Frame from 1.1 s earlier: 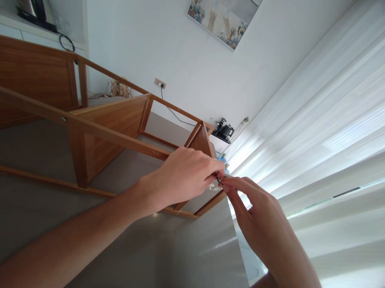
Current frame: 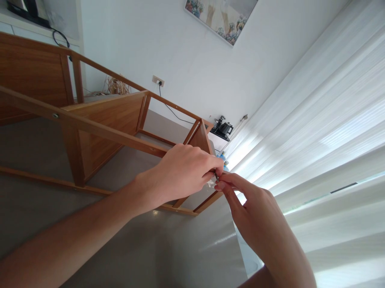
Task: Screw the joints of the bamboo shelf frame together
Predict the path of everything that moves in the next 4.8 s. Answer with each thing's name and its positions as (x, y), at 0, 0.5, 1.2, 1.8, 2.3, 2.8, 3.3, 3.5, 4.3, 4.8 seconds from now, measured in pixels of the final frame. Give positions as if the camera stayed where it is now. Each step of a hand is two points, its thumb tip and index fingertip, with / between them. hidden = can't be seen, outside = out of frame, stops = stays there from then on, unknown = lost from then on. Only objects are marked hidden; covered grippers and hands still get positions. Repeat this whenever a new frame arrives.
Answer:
right hand: (224, 182)/(213, 183) (223, 185)/(214, 194) (225, 183)/(216, 185) (227, 183)/(218, 183) (227, 180)/(217, 176) (223, 183)/(213, 181) (220, 183)/(213, 186) (220, 184)/(214, 189) (226, 184)/(215, 178) (227, 183)/(216, 179)

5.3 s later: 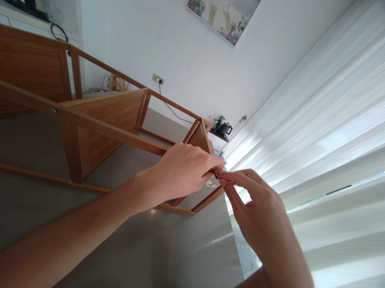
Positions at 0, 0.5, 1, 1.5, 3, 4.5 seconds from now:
metal L-shaped hex key: (223, 179) (222, 180) (222, 182) (223, 181) (215, 184) (220, 181)
right hand: (227, 180)/(217, 175) (225, 180)/(215, 177) (226, 182)/(216, 178) (227, 180)/(217, 178) (222, 185)/(211, 188) (225, 181)/(214, 176)

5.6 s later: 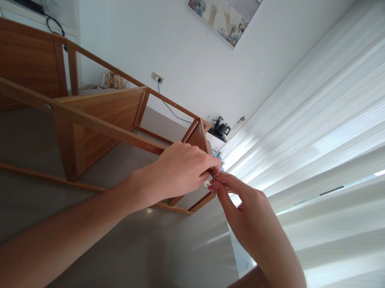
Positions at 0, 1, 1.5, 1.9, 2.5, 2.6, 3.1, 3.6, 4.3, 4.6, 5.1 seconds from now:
right hand: (218, 183)/(211, 188) (218, 182)/(210, 187) (220, 183)/(211, 185) (221, 181)/(211, 179) (221, 181)/(212, 178) (222, 180)/(212, 177) (220, 182)/(211, 189) (222, 182)/(213, 182) (219, 181)/(211, 187) (220, 185)/(212, 191) (223, 181)/(212, 179)

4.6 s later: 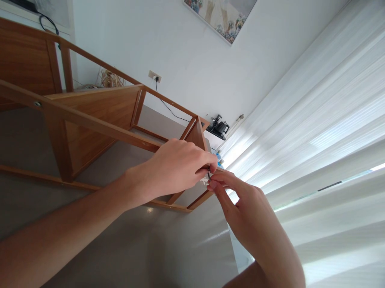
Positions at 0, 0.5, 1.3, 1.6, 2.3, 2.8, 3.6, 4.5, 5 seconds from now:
metal L-shaped hex key: (210, 182) (215, 178) (212, 180) (209, 181) (217, 175) (217, 176) (214, 181) (216, 176) (210, 179)
right hand: (216, 182)/(208, 188) (219, 178)/(209, 176) (217, 179)/(209, 184) (216, 181)/(208, 188) (221, 177)/(210, 173) (220, 176)/(212, 176) (216, 181)/(209, 185) (220, 177)/(210, 177) (214, 184)/(211, 180)

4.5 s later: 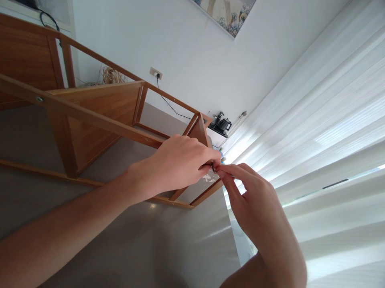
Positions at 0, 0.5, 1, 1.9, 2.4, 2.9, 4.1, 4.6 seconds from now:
right hand: (224, 173)/(214, 173) (218, 180)/(214, 177) unknown

